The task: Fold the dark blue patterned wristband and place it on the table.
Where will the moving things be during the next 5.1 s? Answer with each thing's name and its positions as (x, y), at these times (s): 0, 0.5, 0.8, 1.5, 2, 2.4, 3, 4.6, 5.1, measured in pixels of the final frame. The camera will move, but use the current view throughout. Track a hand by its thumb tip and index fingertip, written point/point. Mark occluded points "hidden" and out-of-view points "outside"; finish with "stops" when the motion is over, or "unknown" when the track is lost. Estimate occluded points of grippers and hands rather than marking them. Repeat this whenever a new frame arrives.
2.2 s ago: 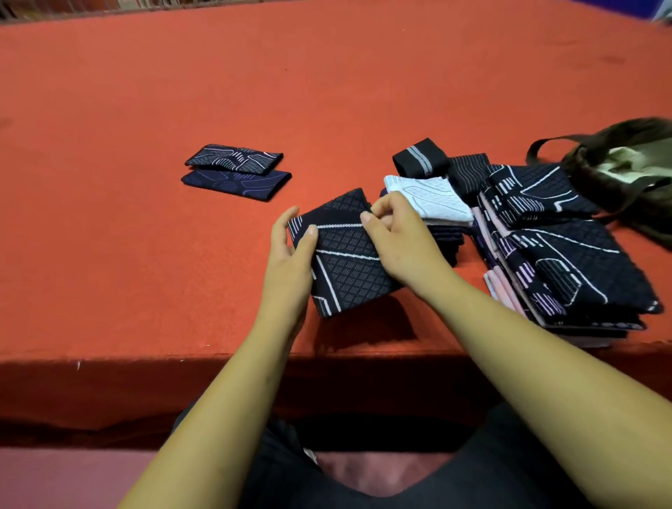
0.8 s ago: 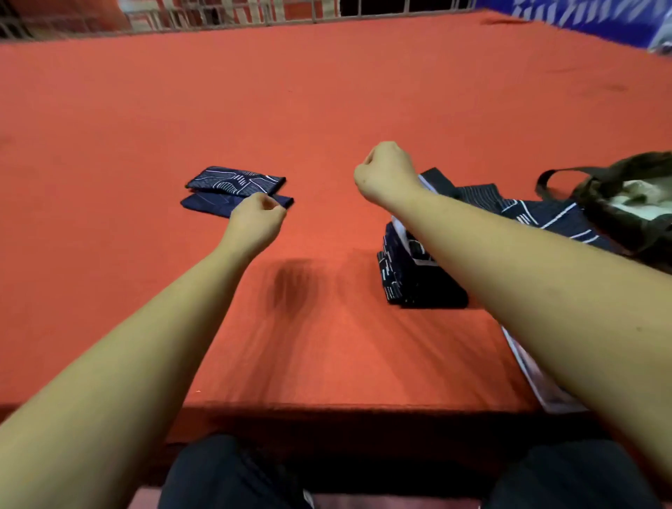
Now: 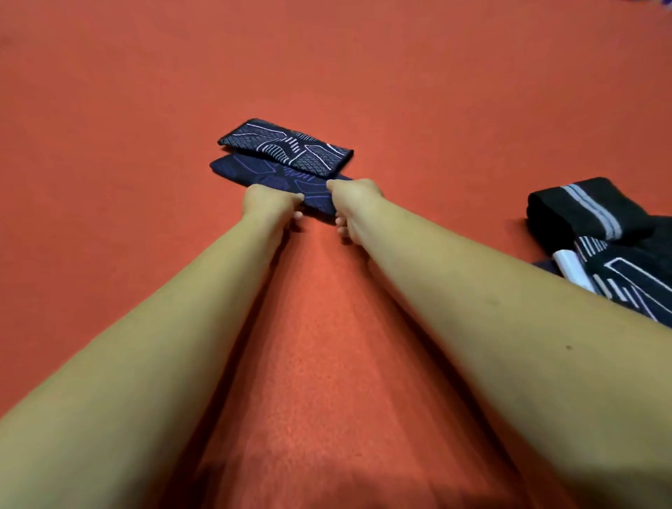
dark blue patterned wristband: (284, 180) (297, 266) (335, 379) (433, 439) (435, 428) (441, 430) hidden hidden hidden
dark wristband with pale pink lines: (286, 147) (286, 147) (286, 147) (286, 147) (286, 147) (286, 147) (286, 147) (286, 147) (292, 160)
left hand: (301, 198)/(296, 200) (304, 272)/(308, 273) (260, 344)/(266, 312) (397, 466)/(410, 394) (409, 441)/(396, 367) (408, 430)/(387, 356) outside (239, 221)/(246, 222) (234, 172)/(234, 177)
right hand: (330, 188)/(329, 198) (353, 264)/(368, 254) (424, 376)/(445, 372) (473, 388)/(446, 415) (470, 391)/(482, 414) (443, 359)/(463, 401) outside (427, 173)/(431, 184) (355, 160)/(352, 173)

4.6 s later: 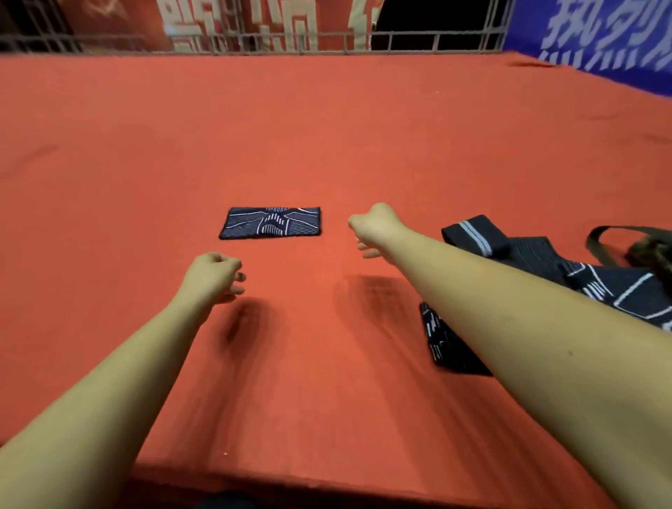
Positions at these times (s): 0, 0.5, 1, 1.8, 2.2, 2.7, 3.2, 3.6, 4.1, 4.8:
dark wristband with pale pink lines: (271, 221) (273, 221) (278, 228) (303, 387) (342, 394) (331, 388) (345, 378) (355, 385) (370, 344) (645, 271)
left hand: (236, 265)/(240, 265) (231, 233)/(231, 236) (236, 228)/(235, 235) (250, 394)/(246, 399) (311, 388)/(315, 382) (305, 375)/(307, 346) (333, 386)/(322, 341) (332, 389)/(324, 346) (354, 349)/(332, 313) (609, 266)/(584, 227)
right hand: (353, 223)/(355, 230) (318, 216)/(316, 226) (319, 225)/(319, 222) (367, 368)/(351, 359) (373, 363)/(361, 390) (325, 371)/(338, 380) (376, 358)/(372, 368) (369, 359)/(375, 369) (362, 317)/(374, 328) (646, 245)/(666, 267)

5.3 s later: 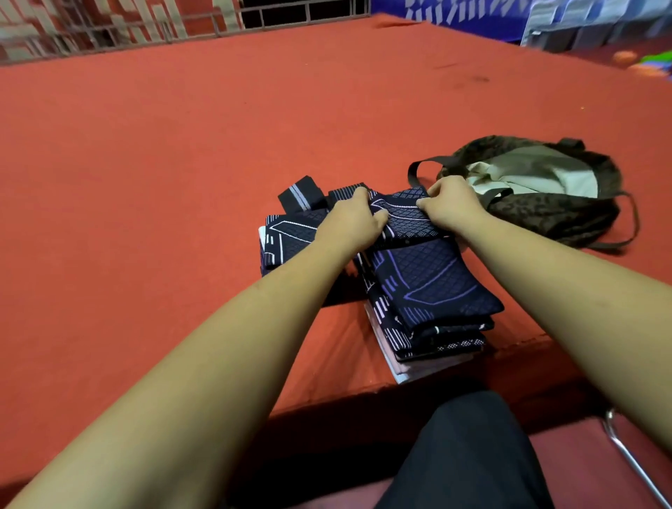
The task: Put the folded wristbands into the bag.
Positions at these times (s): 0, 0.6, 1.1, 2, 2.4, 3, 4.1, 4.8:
black wrist wraps with grey double stripe: (301, 196) (301, 196) (308, 194) (307, 147) (353, 46) (379, 51) (534, 91) (502, 170)
black pinstriped wrist wraps: (344, 194) (344, 194) (353, 186) (359, 140) (411, 87) (432, 33) hidden hidden
left hand: (385, 207)/(365, 204) (311, 156)/(310, 161) (297, 179)/(282, 203) (316, 149)/(315, 156) (364, 48)/(362, 69) (387, 30)/(391, 68) (512, 76)/(514, 89) (461, 156)/(444, 155)
right hand: (422, 201)/(430, 207) (365, 163)/(375, 167) (346, 185)/(367, 194) (354, 147)/(356, 146) (397, 92)/(400, 100) (418, 56)/(403, 65) (546, 61)/(517, 107) (500, 153)/(492, 175)

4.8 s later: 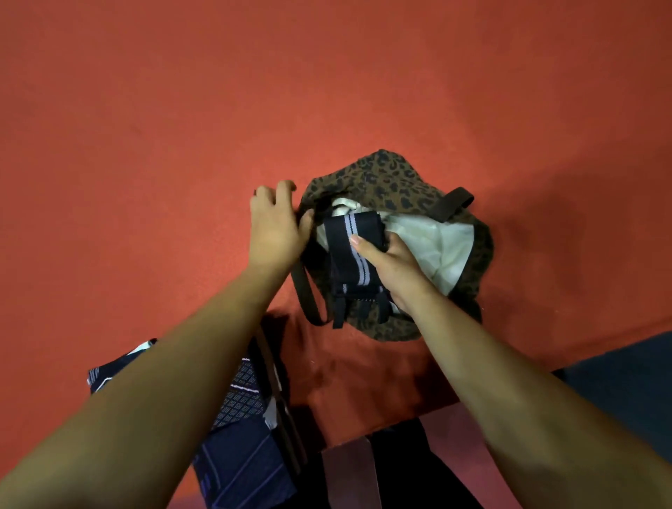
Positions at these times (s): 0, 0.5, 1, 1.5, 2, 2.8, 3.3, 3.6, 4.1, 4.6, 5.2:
dark blue patterned wristband: (244, 465) (244, 465) (244, 465) (244, 465) (244, 465) (241, 461) (260, 484) (327, 485) (377, 280) (398, 262) (393, 269)
black wrist wraps with grey double stripe: (355, 252) (384, 251) (349, 245) (327, 223) (323, 230) stops
leopard print bag: (397, 244) (393, 245) (381, 254) (360, 248) (351, 254) (351, 254) (351, 254) (351, 254) (351, 254) (356, 245) (359, 255)
left hand: (312, 211)/(293, 198) (314, 241)/(316, 264) (313, 200)/(302, 204) (289, 177)/(282, 197) (241, 244)/(247, 248) (239, 451)/(241, 435) (253, 464)/(276, 447) (321, 462)/(340, 448) (336, 223)/(373, 247) (364, 325)/(355, 314) (367, 325)/(355, 333)
right hand: (350, 235)/(353, 234) (386, 227)/(387, 229) (347, 223)/(358, 220) (331, 211)/(349, 215) (339, 243)/(366, 243) (232, 450)/(261, 433) (262, 461)/(270, 451) (343, 455)/(342, 434) (385, 267)/(381, 254) (407, 259)/(405, 253) (401, 261)/(408, 256)

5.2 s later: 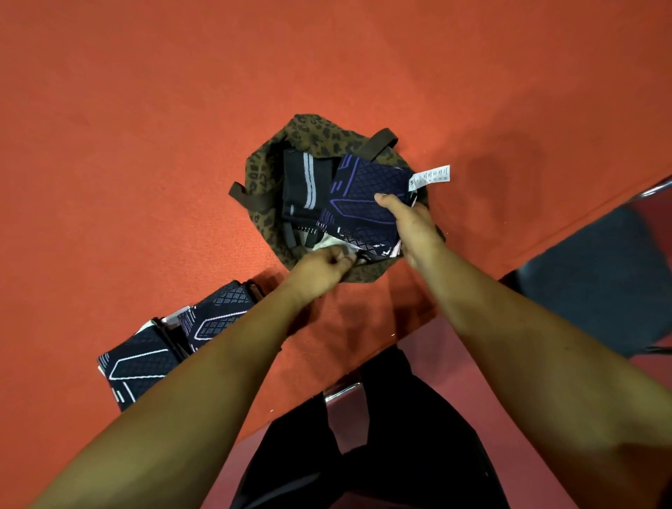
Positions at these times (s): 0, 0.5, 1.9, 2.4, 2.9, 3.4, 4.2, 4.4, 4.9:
dark blue patterned wristband: (368, 205) (363, 208) (343, 231) stops
dark wristband with pale pink lines: (218, 313) (218, 313) hidden (250, 350) (333, 242) (362, 175) (355, 181) (365, 183) (360, 191)
leopard print bag: (336, 197) (329, 204) (299, 222) (299, 222) (299, 222) (332, 203) (323, 198) (328, 194) (330, 199)
left hand: (354, 259)/(345, 269) (340, 302)/(358, 292) unknown

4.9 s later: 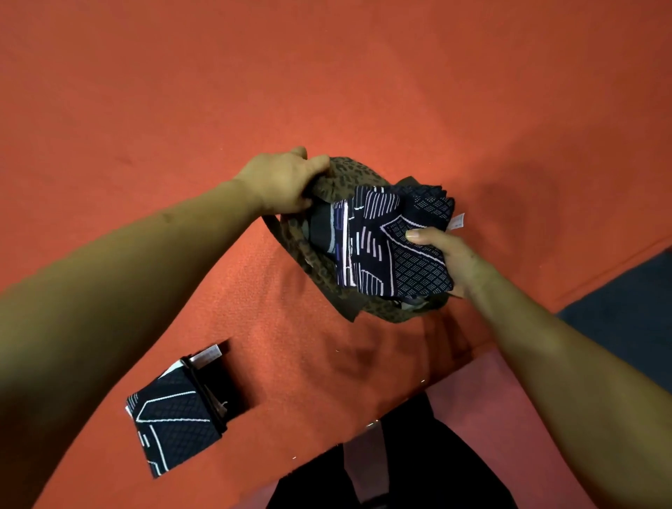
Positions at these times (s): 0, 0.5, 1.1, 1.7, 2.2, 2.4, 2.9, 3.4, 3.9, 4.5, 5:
black wristband with white lines: (174, 420) (174, 420) (174, 420) (174, 420) (174, 420) (174, 420) (174, 420) (168, 426) (194, 403) (199, 402) (357, 343)
dark wristband with pale pink lines: (399, 241) (388, 229) (369, 212) (343, 212) (319, 223) (313, 228) (325, 233) stops
left hand: (308, 201)/(318, 170) (367, 136)/(348, 152) (257, 214)/(260, 216) (320, 151)/(300, 154) (260, 178)/(245, 181) (259, 193)/(246, 201) (176, 256)/(177, 256) (77, 405)/(109, 403) (153, 401)/(177, 400) (154, 401)/(175, 374) (340, 333)/(327, 279)
right hand: (410, 240)/(391, 232) (395, 226)/(378, 224) (375, 208)/(367, 201) (340, 209)/(335, 202) (330, 212)/(356, 206) (322, 216)/(354, 213) (322, 271)/(354, 251) (121, 436)/(167, 400) (163, 394)/(182, 402) (167, 411)/(179, 389) (364, 354)/(360, 306)

